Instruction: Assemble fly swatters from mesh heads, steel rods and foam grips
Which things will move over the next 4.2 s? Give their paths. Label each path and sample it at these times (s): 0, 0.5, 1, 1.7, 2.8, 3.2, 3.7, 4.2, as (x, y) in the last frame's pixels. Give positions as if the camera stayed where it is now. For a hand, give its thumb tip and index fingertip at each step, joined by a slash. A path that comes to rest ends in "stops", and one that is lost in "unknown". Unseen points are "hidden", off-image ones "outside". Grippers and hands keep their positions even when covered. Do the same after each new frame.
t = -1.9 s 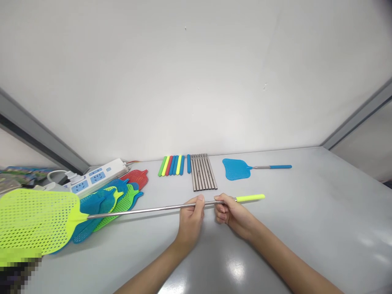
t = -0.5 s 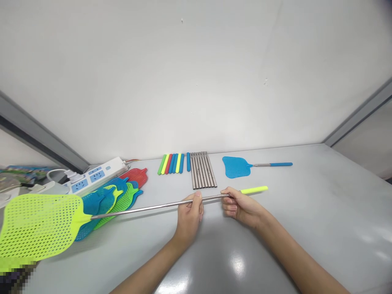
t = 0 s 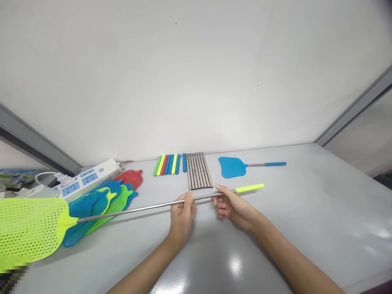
neon yellow telescopic fly swatter: (150, 207) (145, 216) (148, 215) (151, 222) (153, 222) (157, 219) (151, 214) (138, 216)
left hand: (191, 192)/(191, 211) (191, 197)/(190, 217) (192, 199)/(189, 220) (203, 201)/(199, 225) (203, 197)/(194, 216) (202, 196)/(193, 216) (197, 192)/(192, 214) (202, 192)/(198, 214)
right hand: (218, 188)/(219, 204) (217, 189)/(226, 219) (211, 200)/(226, 222) (207, 206)/(219, 229) (221, 194)/(235, 201) (221, 190)/(237, 200) (231, 179)/(243, 192) (223, 189)/(234, 203)

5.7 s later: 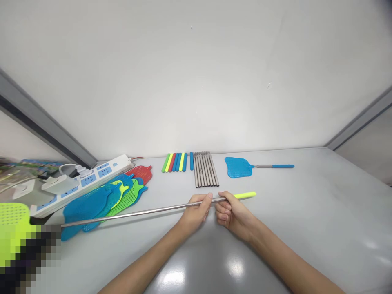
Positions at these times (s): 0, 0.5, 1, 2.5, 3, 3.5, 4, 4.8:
neon yellow telescopic fly swatter: (140, 213) (143, 218) (142, 214) (146, 212) (148, 193) (150, 185) (155, 204) (148, 196)
left hand: (212, 193)/(206, 213) (209, 193)/(214, 219) (198, 191)/(203, 216) (198, 188)/(208, 208) (203, 191)/(207, 200) (183, 180)/(194, 190) (172, 186)/(170, 203) (155, 180)/(149, 196)
right hand: (220, 192)/(230, 208) (217, 197)/(219, 214) (216, 201)/(209, 216) (219, 189)/(222, 205) (223, 185)/(226, 200) (223, 185)/(228, 197) (221, 186)/(224, 202) (230, 181)/(236, 196)

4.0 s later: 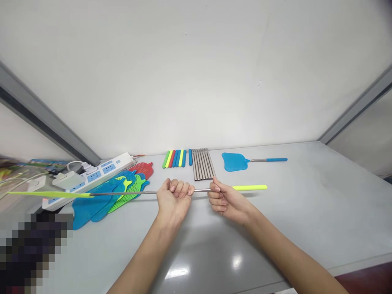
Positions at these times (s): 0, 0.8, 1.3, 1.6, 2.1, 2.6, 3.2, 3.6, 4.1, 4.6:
neon yellow telescopic fly swatter: (156, 192) (150, 185) (148, 183) (148, 184) (146, 185) (147, 182) (148, 183) (148, 184) stops
left hand: (172, 178)/(170, 191) (156, 172)/(151, 185) (153, 170)/(149, 184) (156, 170)/(152, 185) (156, 170)/(157, 184) (161, 166)/(161, 180) (170, 168)/(177, 175) (170, 169)/(177, 177) (172, 169)/(178, 180) (174, 170)/(184, 181)
right hand: (216, 176)/(219, 190) (224, 171)/(229, 184) (224, 173)/(231, 183) (227, 169)/(233, 182) (229, 169)/(224, 178) (226, 170)/(226, 188) (225, 172)/(223, 187) stops

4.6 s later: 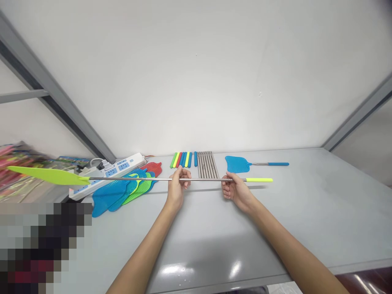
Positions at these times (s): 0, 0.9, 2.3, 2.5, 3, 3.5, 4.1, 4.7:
neon yellow telescopic fly swatter: (162, 180) (163, 179) (163, 175) (162, 175) (161, 172) (157, 165) (157, 168) (149, 174)
left hand: (182, 167)/(191, 178) (187, 168)/(197, 176) (168, 165)/(173, 173) (163, 164)/(169, 173) (175, 161)/(177, 171) (193, 168)/(194, 168) (193, 168)/(197, 171) (194, 170)/(207, 178)
right hand: (228, 172)/(225, 182) (230, 172)/(240, 186) (239, 167)/(247, 178) (243, 166)/(252, 177) (245, 167)/(254, 180) (239, 169)/(247, 183) (232, 169)/(233, 184) (220, 178)/(219, 194)

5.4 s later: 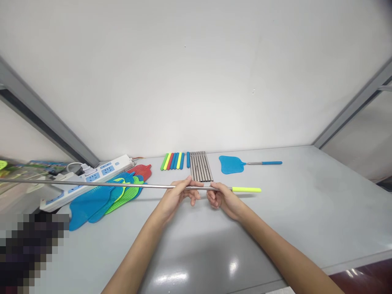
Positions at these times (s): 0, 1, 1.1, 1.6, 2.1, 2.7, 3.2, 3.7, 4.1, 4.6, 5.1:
neon yellow telescopic fly swatter: (129, 185) (133, 190) (135, 189) (135, 186) (135, 187) (146, 191) (151, 196) (158, 198) (180, 184) (187, 189) (204, 176)
left hand: (192, 178)/(204, 184) (189, 177)/(201, 182) (187, 176)/(199, 181) (180, 176)/(190, 179) (180, 175)/(191, 178) (199, 182)/(211, 190) (201, 184)/(215, 189) (202, 183)/(215, 186) (183, 174)/(197, 177) (195, 181)/(207, 180) (162, 177)/(168, 176)
right hand: (212, 184)/(215, 198) (220, 179)/(230, 188) (222, 178)/(233, 186) (226, 176)/(236, 182) (229, 172)/(238, 182) (210, 186)/(218, 202) (212, 185)/(219, 199) (215, 182)/(223, 195) (238, 167)/(244, 182) (215, 180)/(210, 180) (231, 170)/(229, 172)

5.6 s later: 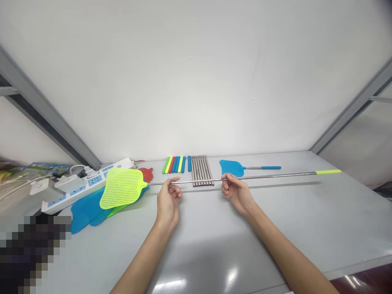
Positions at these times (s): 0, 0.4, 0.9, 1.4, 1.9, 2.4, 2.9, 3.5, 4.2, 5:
neon yellow telescopic fly swatter: (217, 180) (236, 185) (235, 187) (236, 187) (239, 189) (237, 190) (237, 191) (234, 194) (234, 196) (239, 199)
left hand: (173, 180)/(179, 178) (194, 186)/(201, 186) (194, 186)/(200, 187) (192, 185)/(199, 186) (172, 178)/(185, 175) (183, 185)/(191, 175) (188, 187)/(195, 183) (194, 191)/(202, 189) (202, 195)/(211, 185) (203, 191)/(211, 181)
right hand: (229, 175)/(225, 178) (224, 179)/(218, 184) (222, 180)/(217, 186) (222, 180)/(220, 190) (219, 184)/(224, 198) (219, 185)/(221, 201) (218, 186)/(218, 204) (216, 187)/(211, 208) (212, 190)/(207, 212) (209, 191)/(203, 215)

